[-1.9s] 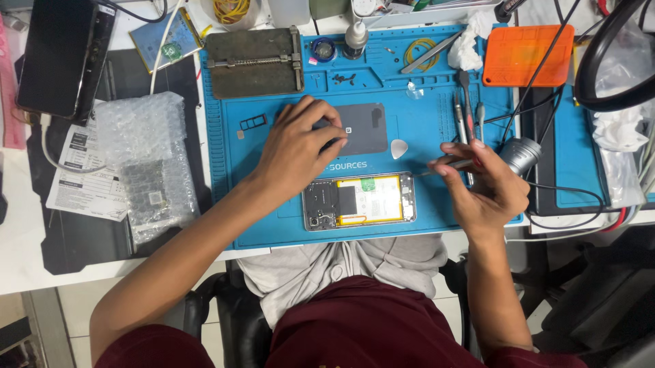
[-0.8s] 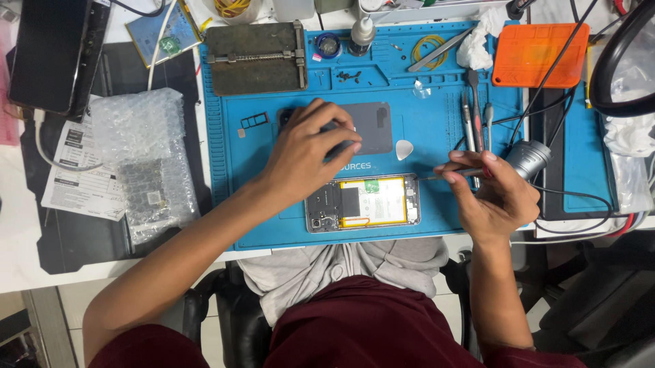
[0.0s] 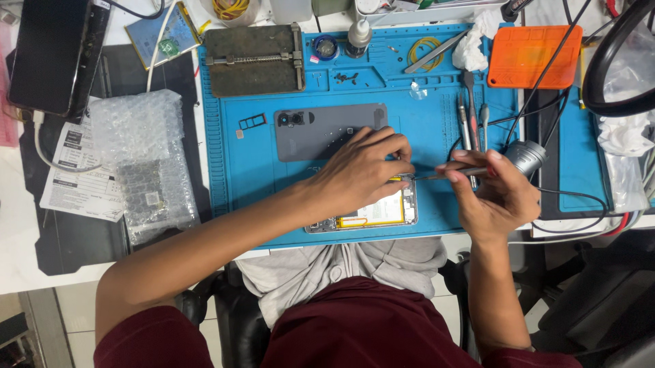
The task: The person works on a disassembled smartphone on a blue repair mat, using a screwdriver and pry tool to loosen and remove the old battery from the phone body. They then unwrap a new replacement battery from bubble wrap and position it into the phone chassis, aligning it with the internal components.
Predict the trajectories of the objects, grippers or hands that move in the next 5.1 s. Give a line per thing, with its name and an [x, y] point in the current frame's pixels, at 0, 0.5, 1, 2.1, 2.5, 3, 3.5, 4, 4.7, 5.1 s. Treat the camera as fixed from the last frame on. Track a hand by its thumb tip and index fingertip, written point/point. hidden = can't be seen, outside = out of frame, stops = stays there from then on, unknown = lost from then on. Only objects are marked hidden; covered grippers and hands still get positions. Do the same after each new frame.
precision screwdriver with red cap: [458, 173] [456, 173] [456, 171] [453, 167] [453, 174] [455, 173] [453, 175] [454, 178] [448, 175] [437, 186]
left hand: [403, 191]/[407, 176] [402, 193]/[406, 180] [386, 184]/[394, 160] [102, 46]/outside [370, 170]/[372, 127] [404, 183]/[412, 171] [404, 187]/[414, 178] [408, 189]/[412, 178] [355, 138]/[353, 134] [342, 142]/[343, 137]
right hand: [452, 172]/[490, 149] [450, 170]/[486, 146] [448, 170]/[482, 147] [446, 160]/[477, 139] [444, 164]/[471, 147] [444, 169]/[485, 144] [440, 171]/[472, 150] [446, 175]/[479, 156] [436, 173]/[466, 151] [423, 188]/[433, 167]

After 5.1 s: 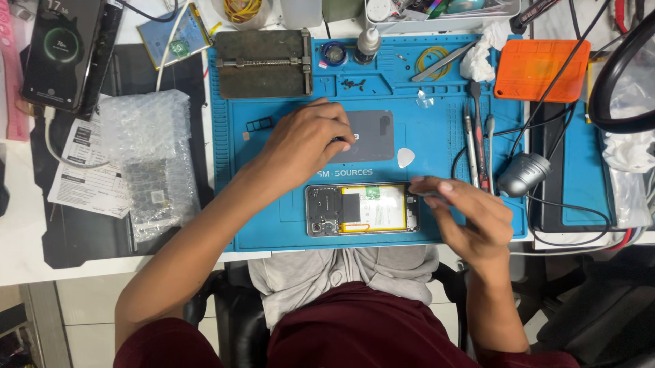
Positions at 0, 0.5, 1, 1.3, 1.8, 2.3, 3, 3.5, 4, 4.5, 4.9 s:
precision screwdriver with red cap: [440, 195] [435, 188] [434, 187] [444, 198] [443, 190] [444, 190] [450, 187] [463, 189] [460, 191] [448, 202] [449, 209]
left hand: [347, 147]/[348, 143] [331, 132]/[347, 129] [372, 168]/[387, 168] [383, 179]/[394, 175] [394, 195]/[400, 187] [393, 201]/[402, 189] [400, 206]/[405, 187] [397, 182]/[393, 177] [356, 135]/[351, 131] [342, 143]/[341, 139] [339, 132]/[344, 130]
right hand: [426, 196]/[438, 177] [430, 182]/[418, 169] [436, 177]/[436, 172] [414, 216]/[430, 183] [425, 190]/[445, 167] [437, 182]/[446, 167] [441, 183]/[465, 164] [460, 184]/[485, 163] [450, 190]/[475, 168] [435, 201]/[444, 184] [443, 214]/[443, 212]

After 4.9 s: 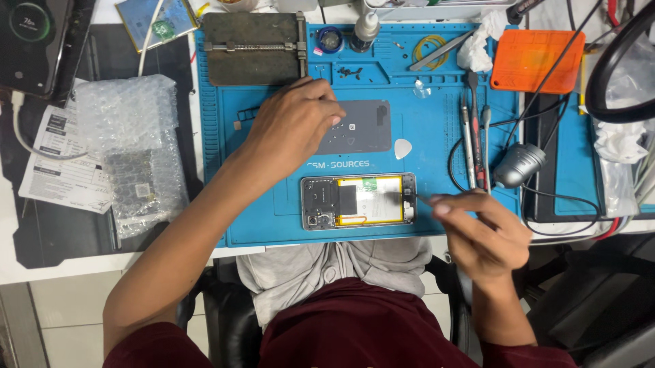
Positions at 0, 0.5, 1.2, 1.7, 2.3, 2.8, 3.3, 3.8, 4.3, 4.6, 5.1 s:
precision screwdriver with red cap: [448, 200] [455, 197] [454, 194] [454, 191] [457, 189] [468, 188] [446, 194] [444, 210] stops
left hand: [334, 122]/[340, 120] [393, 191]/[403, 182] [396, 194]/[409, 186] [392, 200]/[406, 189] [397, 202]/[407, 192] [396, 175]/[395, 172] [350, 125]/[344, 117] [345, 131]/[346, 125] [338, 129]/[354, 123] [387, 170]/[390, 163] [394, 190]/[396, 184]
right hand: [441, 205]/[442, 203] [466, 190]/[468, 178] [466, 189]/[465, 173] [464, 187]/[469, 169] [449, 184]/[480, 166] [465, 191]/[509, 168] [436, 194]/[468, 172] [419, 226]/[440, 204] [436, 210]/[432, 196] [437, 198]/[438, 192] [447, 207]/[448, 189]

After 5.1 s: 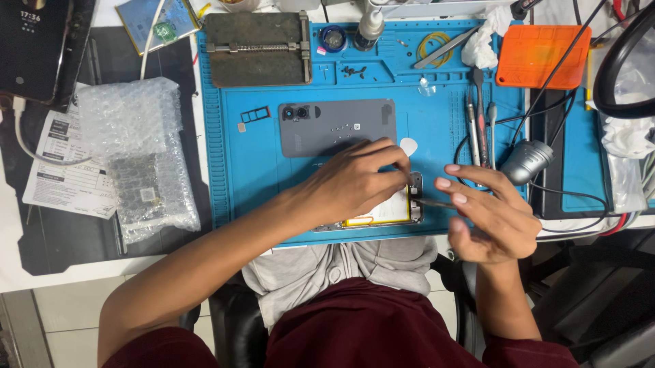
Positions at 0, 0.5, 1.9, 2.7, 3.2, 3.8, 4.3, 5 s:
precision screwdriver with red cap: [450, 206] [450, 206] [460, 201] [455, 196] [471, 194] [458, 204] [454, 208] [462, 206]
left hand: [400, 190]/[403, 183] [397, 191]/[405, 183] [325, 242]/[335, 152] [404, 219]/[403, 184] [370, 186]/[377, 174] [343, 140]/[341, 133] [355, 202]/[351, 165] [336, 243]/[323, 161]
right hand: [454, 206]/[456, 188] [467, 197]/[464, 185] [481, 195]/[478, 180] [438, 200]/[469, 173] [458, 197]/[491, 172] [443, 204]/[466, 183] [455, 209]/[459, 202] [463, 214]/[472, 188]

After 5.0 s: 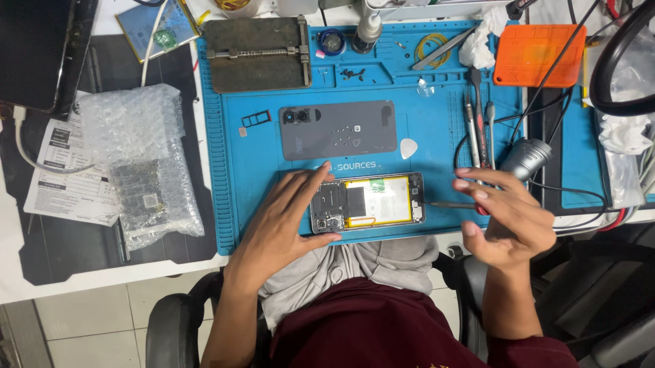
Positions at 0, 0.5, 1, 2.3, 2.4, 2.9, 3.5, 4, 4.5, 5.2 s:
precision screwdriver with red cap: [464, 205] [464, 207] [465, 206] [463, 205] [462, 205] [459, 201] [478, 214] [462, 214] [447, 230] [451, 231]
left hand: [339, 244]/[324, 163] [339, 245]/[332, 171] [338, 244]/[330, 172] [340, 238]/[328, 171] [339, 238]/[328, 171] [378, 219]/[372, 171] [419, 224]/[421, 214] [359, 181]/[353, 174] [343, 138]/[342, 134] [330, 181]/[329, 155]
right hand: [464, 213]/[474, 187] [474, 205]/[476, 191] [475, 203]/[473, 190] [466, 204]/[477, 187] [471, 195]/[480, 186] [446, 199]/[480, 176] [463, 219]/[524, 200] [443, 221]/[481, 190] [426, 248]/[437, 232] [450, 219]/[460, 214]

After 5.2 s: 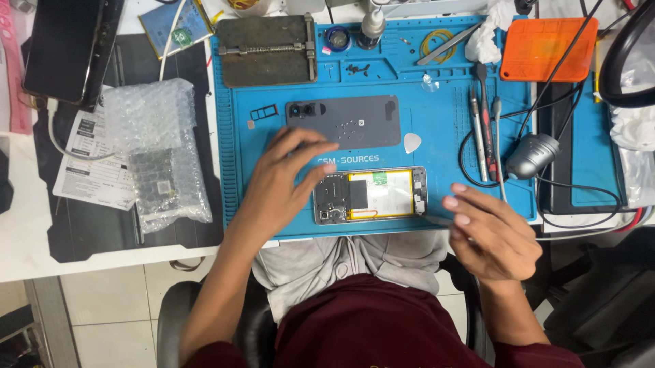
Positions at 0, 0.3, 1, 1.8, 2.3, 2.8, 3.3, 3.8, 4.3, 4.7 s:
precision screwdriver with red cap: [451, 224] [452, 221] [453, 219] [454, 221] [455, 218] [457, 210] [496, 222] [534, 165] [454, 128] hidden
left hand: [333, 173]/[333, 148] [341, 243]/[320, 155] [339, 238]/[326, 165] [339, 239]/[330, 168] [338, 239]/[330, 170] [343, 241]/[333, 170] [416, 232]/[417, 212] [357, 150]/[351, 147] [348, 125]/[349, 122] [328, 211]/[318, 151]
right hand: [451, 213]/[461, 206] [459, 209]/[467, 203] [451, 227]/[465, 210] [456, 219]/[466, 211] [462, 221]/[475, 203] [437, 213]/[481, 187] [478, 226]/[546, 212] [510, 153]/[579, 152] [444, 163]/[429, 151] [412, 157]/[425, 131]

